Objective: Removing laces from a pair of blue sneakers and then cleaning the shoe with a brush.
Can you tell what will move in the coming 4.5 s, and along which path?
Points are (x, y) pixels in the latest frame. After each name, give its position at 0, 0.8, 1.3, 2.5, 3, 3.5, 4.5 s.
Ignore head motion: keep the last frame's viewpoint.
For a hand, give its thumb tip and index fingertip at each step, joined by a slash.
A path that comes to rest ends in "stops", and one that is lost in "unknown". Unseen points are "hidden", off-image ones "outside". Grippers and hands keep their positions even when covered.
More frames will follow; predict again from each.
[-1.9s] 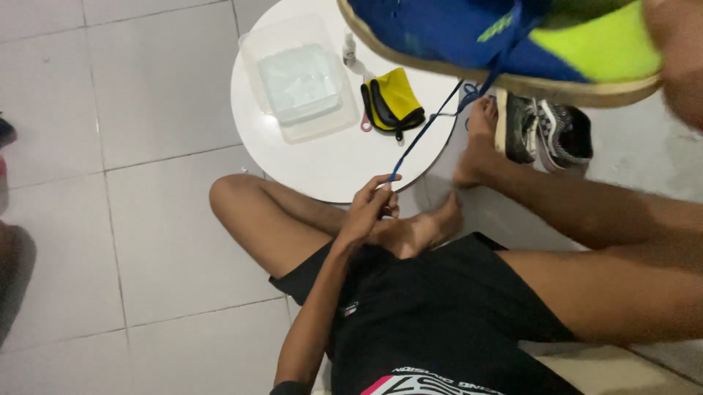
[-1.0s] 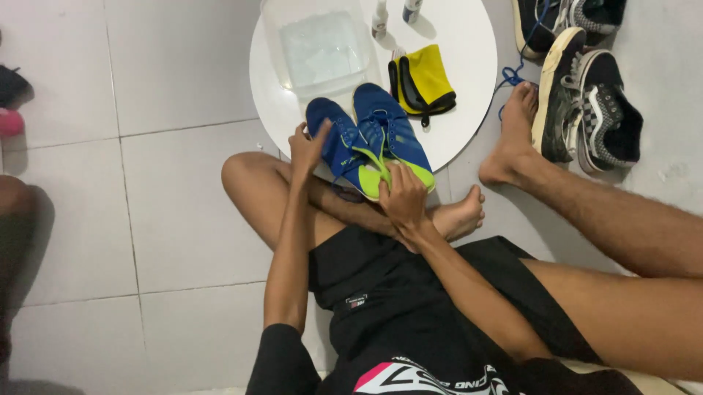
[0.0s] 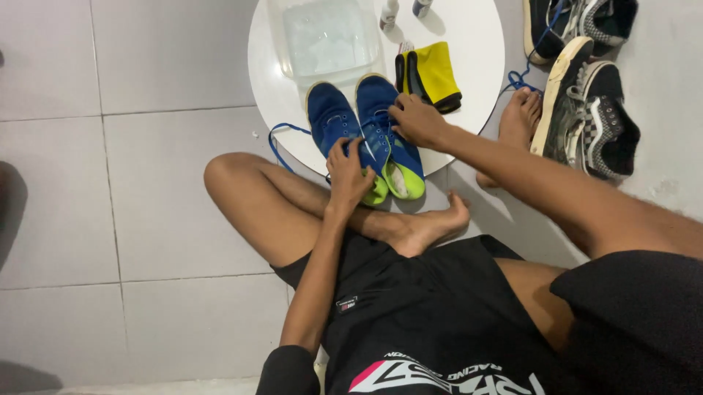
blue sneaker with lime heel: (341, 134) (352, 160) stops
blue sneaker with lime heel: (390, 137) (397, 142) (395, 155) (392, 151) (392, 151) (380, 136) (385, 151)
blue shoelace: (518, 79) (518, 79) (518, 79) hidden hidden (445, 73) (455, 142)
left hand: (370, 169)/(360, 140) (369, 114)/(375, 114) (374, 127)/(369, 113) (342, 180)/(343, 164) (390, 154)/(374, 100) (390, 151)/(406, 131) (380, 131)/(371, 131)

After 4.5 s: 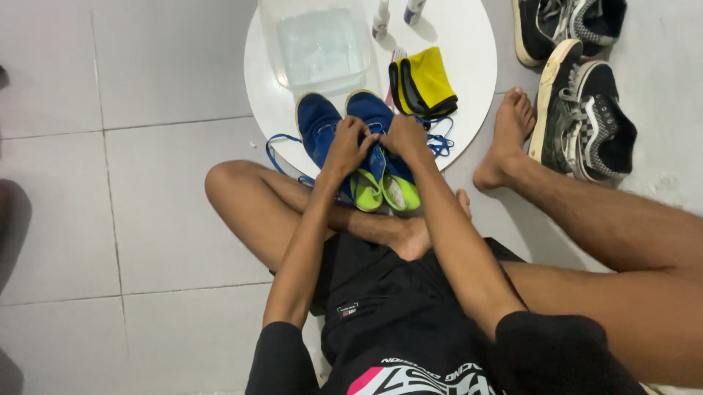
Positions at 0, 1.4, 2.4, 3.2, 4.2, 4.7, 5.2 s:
blue shoelace: (272, 150) (272, 150) (344, 124) (356, 128) (370, 131) (378, 131) (369, 137)
left hand: (376, 131)/(367, 132) (370, 128)/(368, 121) (314, 118)/(321, 119) (322, 117)/(323, 118) (367, 132)/(366, 134) (364, 129)/(369, 129) (352, 132)/(357, 132)
right hand: (381, 135)/(393, 133) (388, 128)/(387, 127) (394, 128)/(392, 120) (393, 122)/(389, 115) (383, 128)/(379, 122) (388, 129)/(385, 124) (372, 142)/(382, 133)

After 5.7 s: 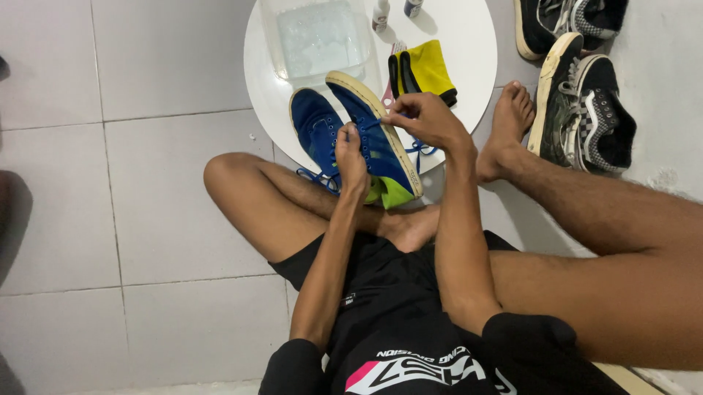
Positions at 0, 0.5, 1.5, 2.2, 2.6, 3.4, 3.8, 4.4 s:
blue shoelace: (371, 124) (373, 124) (342, 145) (365, 124) (371, 123) (426, 90) (486, 71) (532, 56)
left hand: (350, 131)/(358, 127) (366, 124)/(370, 123) (297, 138)/(276, 126) (373, 162)/(368, 136) (365, 157)/(362, 143) (357, 152)/(355, 151) stops
right hand: (382, 120)/(389, 123) (382, 131)/(391, 105) (376, 126)/(368, 115) (380, 104)/(381, 111) (385, 118)/(391, 121) (471, 40)/(467, 64) unknown

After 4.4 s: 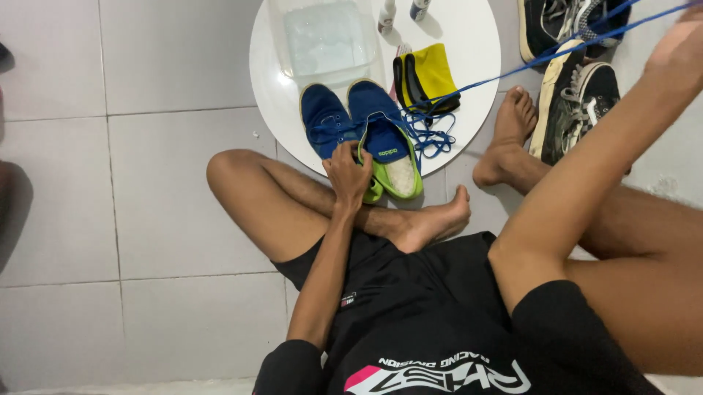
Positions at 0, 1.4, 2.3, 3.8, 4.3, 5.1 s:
blue shoelace: (538, 57) outside (470, 74) (448, 100) stops
left hand: (362, 153)/(359, 146) (362, 122)/(359, 129) (322, 141)/(306, 120) (375, 166)/(383, 134) (371, 164)/(353, 148) (358, 169)/(327, 138)
right hand: outside (574, 25)/(592, 19) (496, 52)/(507, 36) (499, 51)/(497, 39) (354, 77)/(353, 64) (350, 40)/(351, 44)

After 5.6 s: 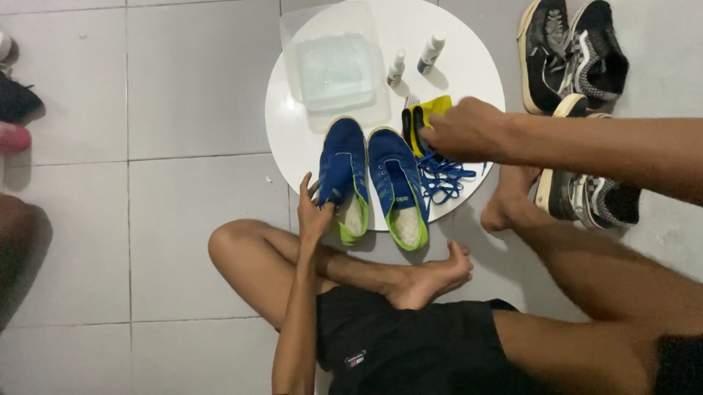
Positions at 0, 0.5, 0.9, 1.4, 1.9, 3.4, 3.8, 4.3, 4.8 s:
blue sneaker with lime heel: (344, 178) (347, 170) (348, 166) (336, 161) (330, 160) (318, 174) stops
blue sneaker with lime heel: (398, 187) (398, 187) (400, 181) (383, 145) (380, 112) stops
yellow and black cloth: (426, 118) (426, 118) (426, 118) (426, 118) (431, 124) (420, 129) (427, 141) (439, 158) (477, 76)
left hand: (332, 208)/(309, 172) (359, 203)/(354, 192) (375, 204)/(355, 183) (359, 201)/(357, 180) (365, 196)/(346, 176) (389, 128)/(379, 120) (405, 163)/(389, 137) (408, 179)/(400, 168) (423, 216)/(416, 197)
right hand: (445, 144)/(432, 133) (408, 204)/(438, 196) (415, 202)/(429, 208) (406, 178)/(403, 181) (467, 157)/(447, 153) (454, 118)/(433, 113) (444, 138)/(446, 97) (457, 158)/(453, 145) (496, 85)/(503, 78)

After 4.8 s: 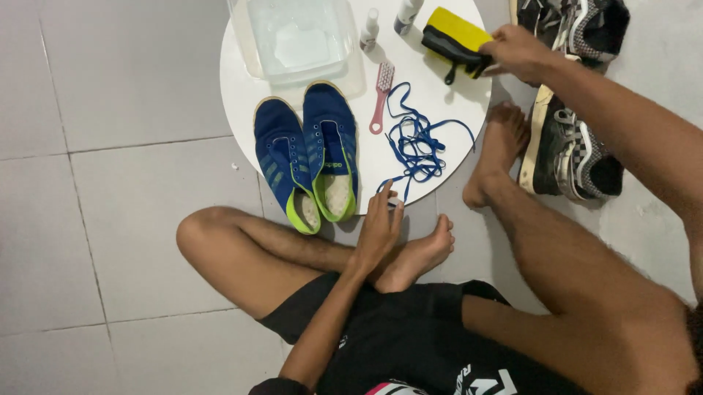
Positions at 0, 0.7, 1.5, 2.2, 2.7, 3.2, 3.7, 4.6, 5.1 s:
blue sneaker with lime heel: (331, 150) (331, 150) (329, 143) (331, 189) (266, 205) (284, 187) (247, 186) (264, 166) (236, 157)
blue shoelace: (415, 134) (427, 148) (484, 129) (425, 151) stops
blue shoelace: (415, 160) (426, 170) (476, 137) (432, 157) stops
yellow and black cloth: (458, 43) (447, 58) stops
left hand: (400, 206)/(393, 184) (391, 213)/(397, 202) (354, 187)/(345, 170) (354, 196)/(356, 191) (331, 193)/(347, 198) (337, 164)/(348, 143) (349, 141)/(358, 141) (341, 136)/(348, 119) (333, 143)/(337, 118)
right hand: (480, 53)/(488, 42) (446, 156)/(431, 154) (505, 119)/(503, 113) (392, 138)/(394, 133) (364, 128)/(355, 89) (366, 128)/(347, 54) (367, 115)/(337, 51) (383, 89)/(364, 8) (362, 168)/(338, 153)

